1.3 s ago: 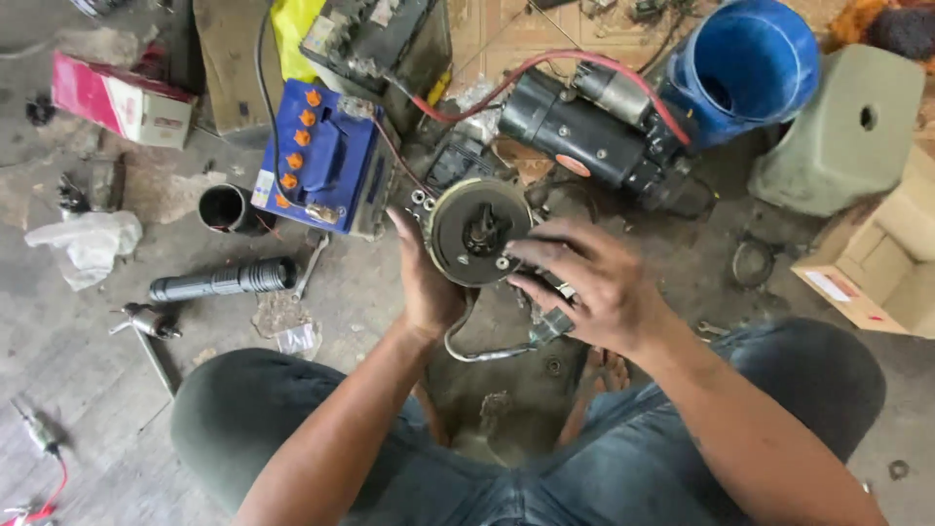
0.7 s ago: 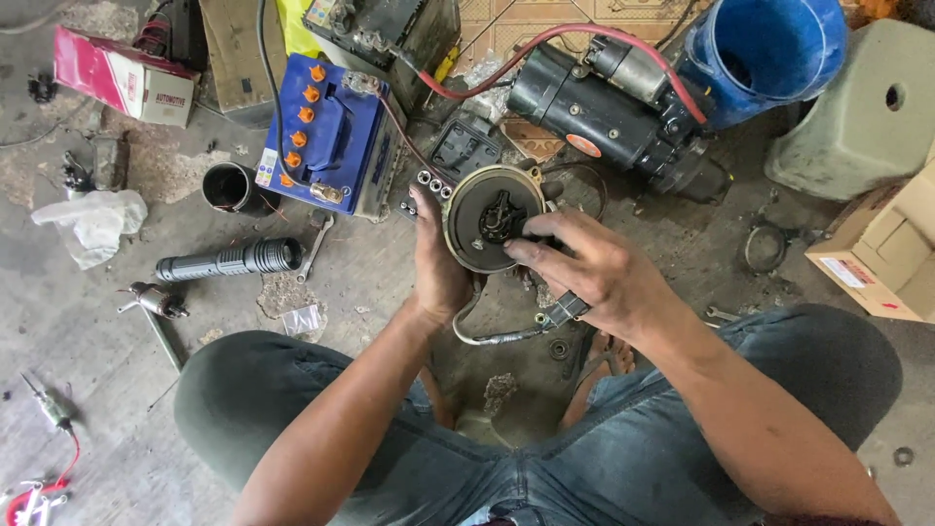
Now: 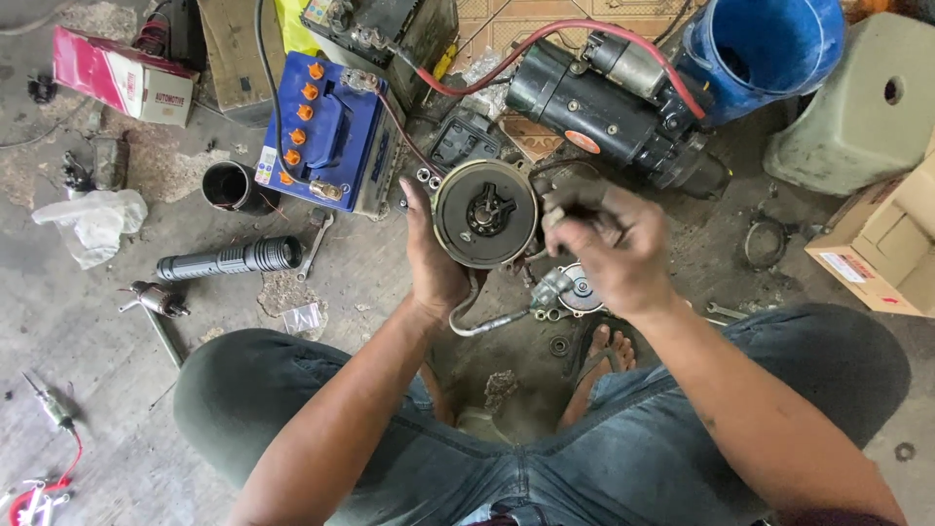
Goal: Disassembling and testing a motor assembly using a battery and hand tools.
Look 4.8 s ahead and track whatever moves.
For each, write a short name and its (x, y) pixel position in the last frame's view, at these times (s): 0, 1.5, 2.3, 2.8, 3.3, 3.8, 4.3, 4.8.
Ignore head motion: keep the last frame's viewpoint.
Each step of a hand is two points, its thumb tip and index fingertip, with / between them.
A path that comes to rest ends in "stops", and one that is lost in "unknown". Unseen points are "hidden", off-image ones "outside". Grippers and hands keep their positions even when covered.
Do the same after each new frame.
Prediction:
round motor brush housing with cable: (485, 213) (494, 212) (491, 192) (497, 192) (501, 195) (507, 198) (517, 212) (509, 218)
beige ribbed motor end cover: (580, 289) (580, 289) (580, 289) (580, 289) (580, 274) (583, 267) (612, 213) (734, 213)
black rotor disc with copper windings: (581, 286) (581, 286) (581, 286) (581, 286) (581, 273) (583, 267) hidden hidden
left hand: (390, 186)/(471, 164) (416, 188)/(488, 168) (430, 168)/(475, 145) (437, 165)/(480, 143) (440, 168)/(480, 148) (448, 170)/(489, 152) (474, 176)/(514, 171) (470, 169)/(483, 198)
right hand: (554, 225)/(549, 207) (559, 215)/(561, 198) (627, 270)/(637, 261) (595, 272)/(600, 250) (583, 283)/(583, 263) (590, 274)/(596, 257) (615, 214)/(608, 199) (713, 220)/(668, 196)

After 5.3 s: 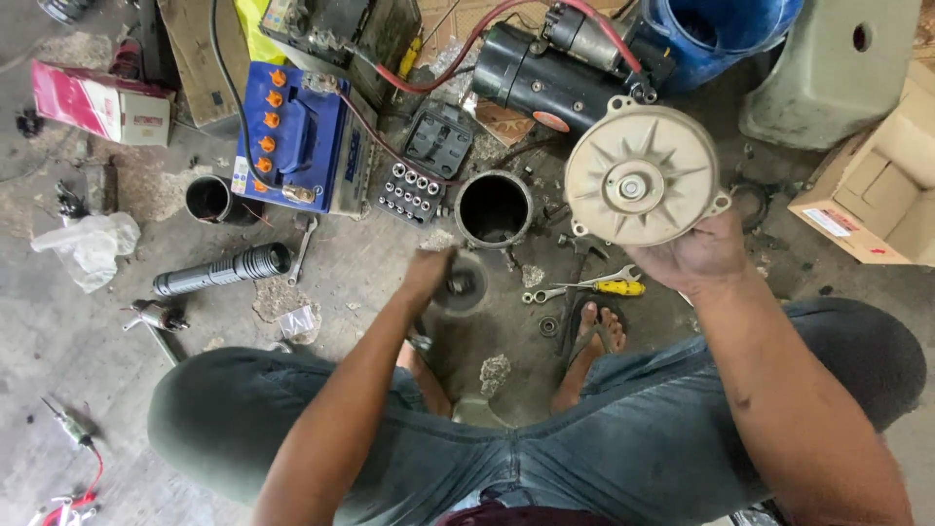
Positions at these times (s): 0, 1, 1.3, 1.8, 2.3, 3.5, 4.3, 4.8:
round motor brush housing with cable: (460, 283) (487, 291) (488, 288) (490, 290) (494, 297) stops
beige ribbed motor end cover: (641, 175) (617, 169) (585, 171) (556, 183) (526, 208) (519, 204) (522, 228) (518, 233)
left hand: (461, 251)/(455, 264) (465, 280)/(465, 269) (477, 280)/(467, 270) (574, 300)/(495, 126) (551, 286)/(510, 176) (523, 268)/(507, 185) (547, 305)/(515, 158) (541, 309)/(526, 170)
right hand: (688, 197)/(643, 176) (658, 195)/(615, 167) (636, 190)/(594, 159) (580, 213)/(561, 155) (546, 224)/(537, 186) (544, 217)/(556, 205) (544, 239)/(579, 277) (538, 237)/(578, 267)

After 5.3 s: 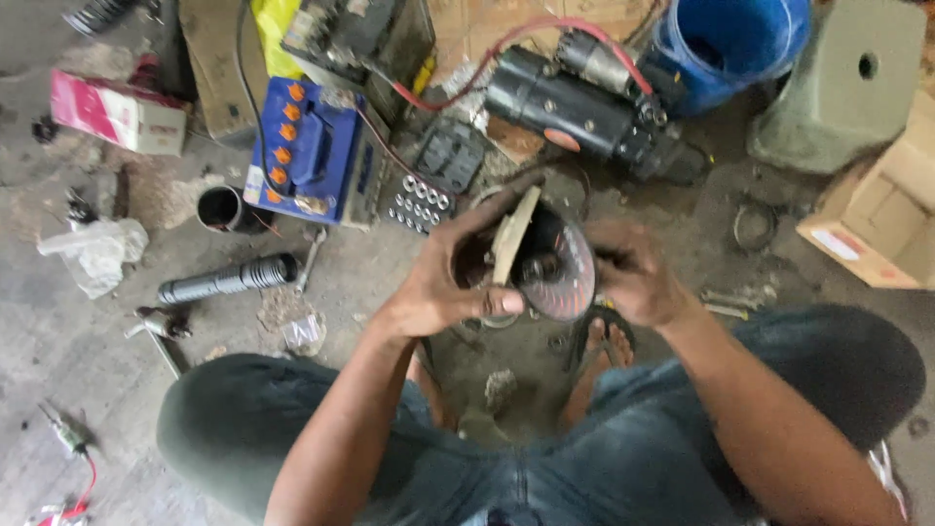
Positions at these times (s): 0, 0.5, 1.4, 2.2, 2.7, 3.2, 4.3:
beige ribbed motor end cover: (511, 241) (487, 211) (495, 213) (430, 198) (425, 285) stops
black rotor disc with copper windings: (555, 263) (679, 215) (680, 223) (666, 201) (669, 194) (691, 186) (759, 212)
left hand: (525, 313)/(527, 183) (459, 244)/(504, 185) (450, 217)/(519, 172) (406, 189)/(421, 183) (426, 282)/(400, 284) (422, 289)/(401, 286) (481, 297)/(475, 292)
right hand: (581, 259)/(567, 252) (702, 195)/(644, 177) (779, 191)/(678, 183) (703, 186)/(677, 177) (701, 165)/(672, 163) (731, 161)/(702, 153) (823, 192)/(781, 178)

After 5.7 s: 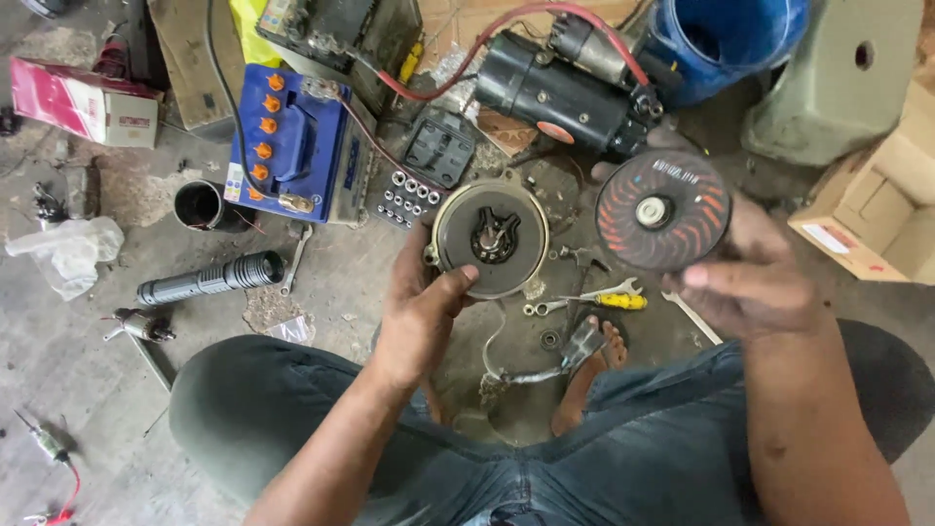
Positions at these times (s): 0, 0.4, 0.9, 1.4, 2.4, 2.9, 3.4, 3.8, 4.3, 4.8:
round motor brush housing with cable: (489, 238) (458, 247) (506, 263) (523, 224) (509, 238) (505, 244) (520, 246) (524, 244) (520, 243) (516, 240)
black rotor disc with copper windings: (662, 210) (612, 216) (807, 144) (588, 245) (556, 242) (573, 247) (566, 247) (567, 242) (564, 238) (562, 233)
left hand: (467, 278)/(463, 210) (480, 277)/(463, 211) (481, 270)/(477, 252) (521, 270)/(502, 210) (531, 294)/(515, 207) (521, 293)/(511, 213) (530, 300)/(518, 210) stops
right hand: (696, 289)/(655, 158) (642, 295)/(607, 133) (797, 231)/(827, 57) (570, 317)/(604, 193) (560, 327)/(564, 205) (567, 325)/(578, 201) (560, 321)/(568, 205) (555, 313)/(570, 198) (551, 302)/(568, 194) (547, 295)/(566, 191)

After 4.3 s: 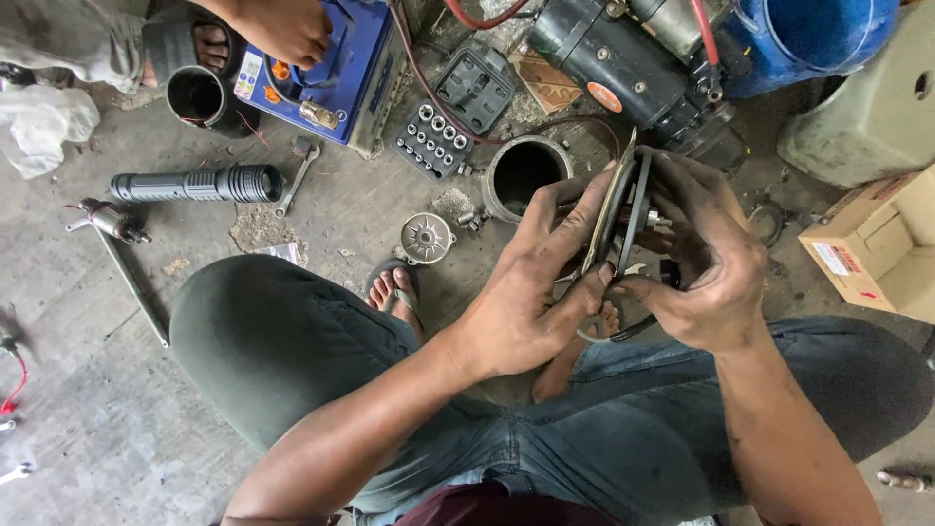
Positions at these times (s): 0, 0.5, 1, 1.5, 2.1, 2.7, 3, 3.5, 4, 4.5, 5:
round motor brush housing with cable: (611, 209) (611, 205) (604, 211) (591, 202) (553, 194) (540, 191) (552, 187) (594, 192) (597, 189) (582, 186) (556, 200)
black rotor disc with copper windings: (636, 213) (635, 208) (617, 209) (609, 206) (578, 202) (556, 196) (561, 191) (602, 196) (606, 192) (588, 189) (574, 200)
left hand: (590, 278)/(612, 173) (592, 280)/(615, 170) (596, 276)/(612, 176) (608, 269)/(610, 165) (572, 213)/(564, 195) (557, 208)/(551, 191) (587, 213)/(571, 215) (574, 231)/(589, 167) (575, 233)/(592, 166) (567, 224)/(582, 165) (522, 203)/(538, 170)
right hand: (604, 281)/(653, 165) (601, 273)/(652, 160) (594, 273)/(641, 158) (582, 256)/(637, 150) (572, 251)/(614, 153) (568, 245)/(585, 153) (567, 246)/(594, 148) (568, 248)/(622, 141) (566, 242)/(616, 146) (560, 239)/(596, 155) (575, 236)/(612, 150)

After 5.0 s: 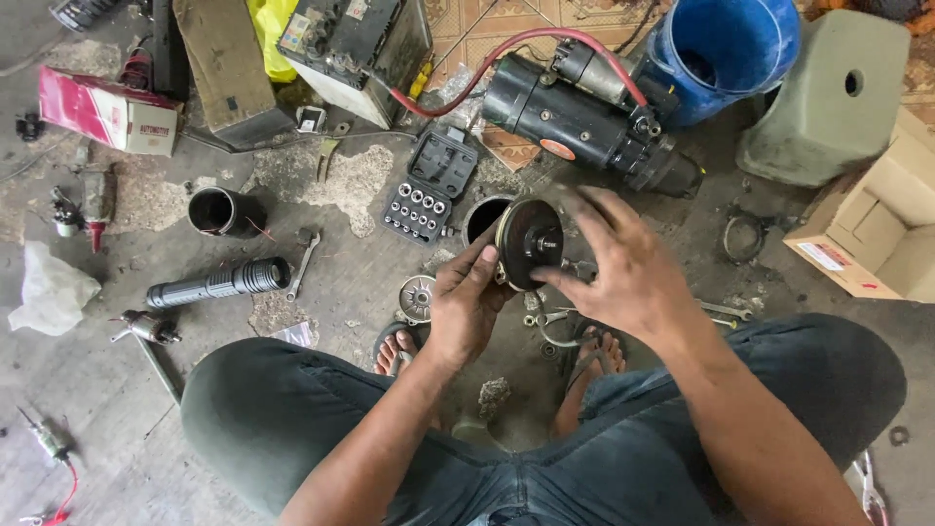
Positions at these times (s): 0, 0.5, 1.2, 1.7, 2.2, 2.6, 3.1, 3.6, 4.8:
round motor brush housing with cable: (520, 245) (517, 238) (497, 214) (498, 209) (495, 206) (492, 208) (445, 204) (408, 203) (413, 198)
black rotor disc with copper windings: (533, 244) (529, 236) (503, 211) (504, 206) (500, 203) (497, 205) (448, 205) (411, 204) (415, 200)
left hand: (489, 253)/(501, 222) (477, 240)/(493, 212) (444, 222)/(461, 193) (443, 215)/(460, 186) (437, 215)/(452, 189) (437, 217)/(452, 188) (437, 216)/(420, 188) (406, 214)/(382, 191) (395, 213)/(382, 185)
right hand: (537, 275)/(555, 197) (575, 214)/(583, 182) (582, 239)/(587, 225) (555, 248)/(562, 206) (564, 240)/(561, 209) (558, 239)/(551, 203) (584, 229)/(582, 224) (561, 261)/(573, 254) (556, 259)/(566, 253)

